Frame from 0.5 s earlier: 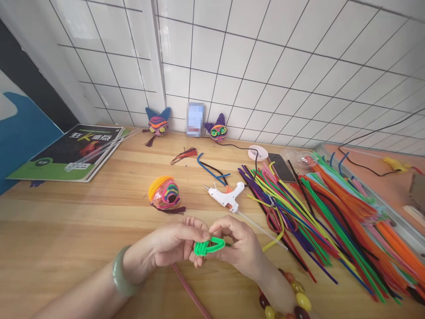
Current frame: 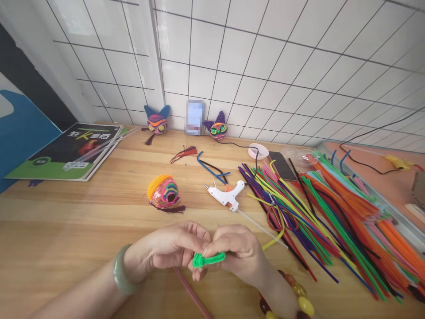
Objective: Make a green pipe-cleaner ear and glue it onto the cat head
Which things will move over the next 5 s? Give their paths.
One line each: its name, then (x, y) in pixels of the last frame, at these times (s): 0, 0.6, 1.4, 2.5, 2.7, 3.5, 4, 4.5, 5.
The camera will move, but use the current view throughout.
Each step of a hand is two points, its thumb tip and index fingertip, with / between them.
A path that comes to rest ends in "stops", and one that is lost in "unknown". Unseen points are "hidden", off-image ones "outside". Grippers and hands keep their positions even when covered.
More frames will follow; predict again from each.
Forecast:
green pipe-cleaner ear: (207, 260) (212, 218) (211, 216) (208, 215) stops
left hand: (210, 251)/(209, 257) (213, 224)/(217, 221) (211, 218)/(206, 214) (206, 208)/(208, 213) (207, 208)/(209, 212) (207, 208)/(207, 214) (208, 207)/(210, 216) (204, 208)/(207, 215) (205, 210)/(209, 214)
right hand: (209, 262)/(202, 259) (216, 215)/(214, 226) (213, 216)/(210, 220) (213, 217)/(212, 223) (212, 219)/(211, 224) (211, 216)/(208, 226) (212, 216)/(212, 228) (211, 218)/(208, 225) (210, 219)/(209, 225)

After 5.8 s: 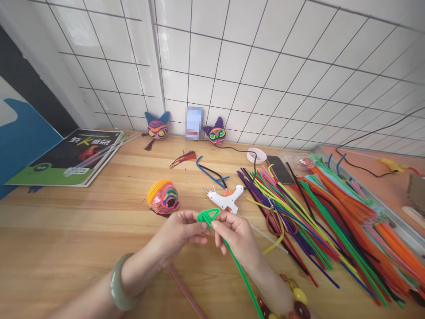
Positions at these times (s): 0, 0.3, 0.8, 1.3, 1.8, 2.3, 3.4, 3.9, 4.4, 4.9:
green pipe-cleaner ear: (207, 217) (208, 217) (207, 217) (207, 221) (203, 225) (204, 230) (207, 243) (208, 247) (207, 227) (208, 224)
left hand: (212, 226)/(211, 225) (211, 225)/(212, 221) (210, 223)/(211, 221) (208, 214)/(209, 220) (204, 216)/(204, 224) (206, 218)/(205, 228) (210, 233)/(209, 240) (211, 239)/(212, 242) (206, 217)/(210, 226) (209, 226)/(210, 223)
right hand: (212, 220)/(212, 227) (213, 220)/(213, 227) (212, 222)/(212, 228) (211, 223)/(210, 229) (210, 228)/(207, 231) (210, 232)/(209, 236) (208, 247)/(209, 234) (211, 248)/(206, 233) (211, 224)/(216, 236) (213, 221)/(209, 228)

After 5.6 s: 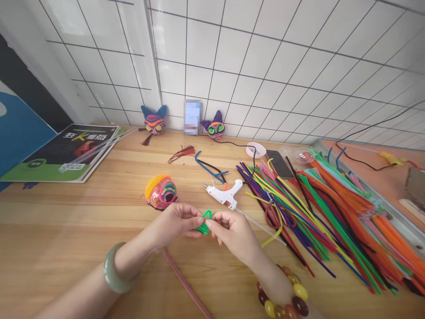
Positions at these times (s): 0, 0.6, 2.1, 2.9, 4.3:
right hand: (208, 221)/(210, 231) (208, 222)/(205, 231) (211, 221)/(211, 230) (211, 217)/(211, 227) (209, 231)/(209, 233)

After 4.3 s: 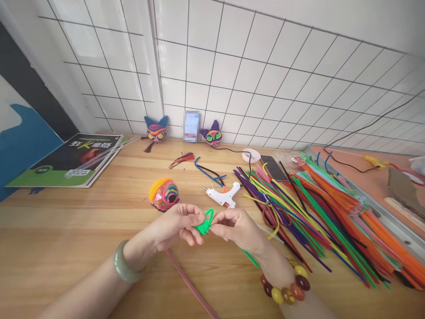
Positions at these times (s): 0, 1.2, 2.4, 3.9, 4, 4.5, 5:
green pipe-cleaner ear: (205, 223) (209, 245) (209, 214) stops
left hand: (206, 217)/(205, 221) (210, 238)/(214, 241) (209, 217)/(212, 213) (211, 215)/(210, 216) (211, 215)/(209, 216) (206, 209)/(206, 211) (207, 211)/(206, 213)
right hand: (210, 227)/(210, 229) (210, 246)/(210, 237) (212, 212)/(212, 220) (211, 218)/(210, 223) stops

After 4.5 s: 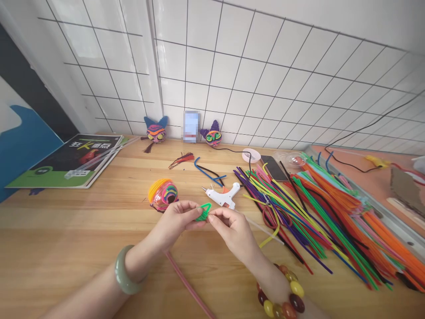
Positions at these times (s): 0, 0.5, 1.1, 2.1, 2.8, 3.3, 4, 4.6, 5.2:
green pipe-cleaner ear: (204, 213) (205, 215) (205, 218) (201, 221) (203, 229) (203, 232) (209, 220) (206, 213) (206, 214)
left hand: (205, 210)/(205, 212) (205, 212)/(204, 214) (206, 213)/(209, 213) (202, 213)/(203, 216) (206, 223)/(209, 224) (209, 225)/(217, 225) (206, 212)/(210, 207) (206, 214)/(210, 214) (208, 215)/(210, 218)
right hand: (210, 216)/(207, 222) (209, 219)/(207, 223) (210, 220)/(208, 222) (208, 223)/(206, 227) (206, 235)/(207, 235) (204, 234)/(211, 223) (210, 221)/(215, 224) (214, 212)/(210, 211) (210, 216)/(209, 221)

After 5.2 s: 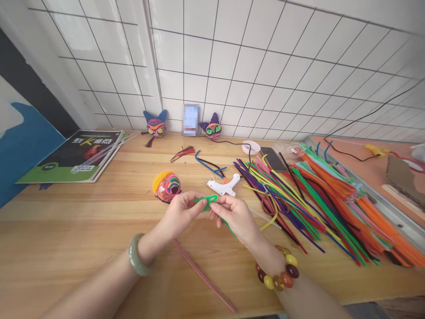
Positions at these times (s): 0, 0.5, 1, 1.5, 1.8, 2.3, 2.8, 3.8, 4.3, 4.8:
green pipe-cleaner ear: (208, 202) (209, 204) (205, 204) (205, 206) (205, 207) (206, 218) (205, 229) (212, 206) (209, 206) (205, 209)
left hand: (210, 202)/(212, 205) (211, 203)/(212, 207) (206, 196)/(207, 203) (206, 198)/(208, 207) (205, 200)/(206, 209) (207, 210)/(208, 218) (210, 221)/(207, 229) (210, 201)/(216, 209) (211, 204)/(211, 204) (208, 200)/(209, 207)
right hand: (212, 204)/(211, 208) (211, 206)/(210, 208) (211, 206)/(208, 209) (211, 208)/(209, 212) (211, 210)/(210, 211) (211, 222)/(210, 224) (210, 226)/(212, 224) (216, 200)/(217, 207) (215, 203)/(214, 210) (213, 206)/(211, 211)

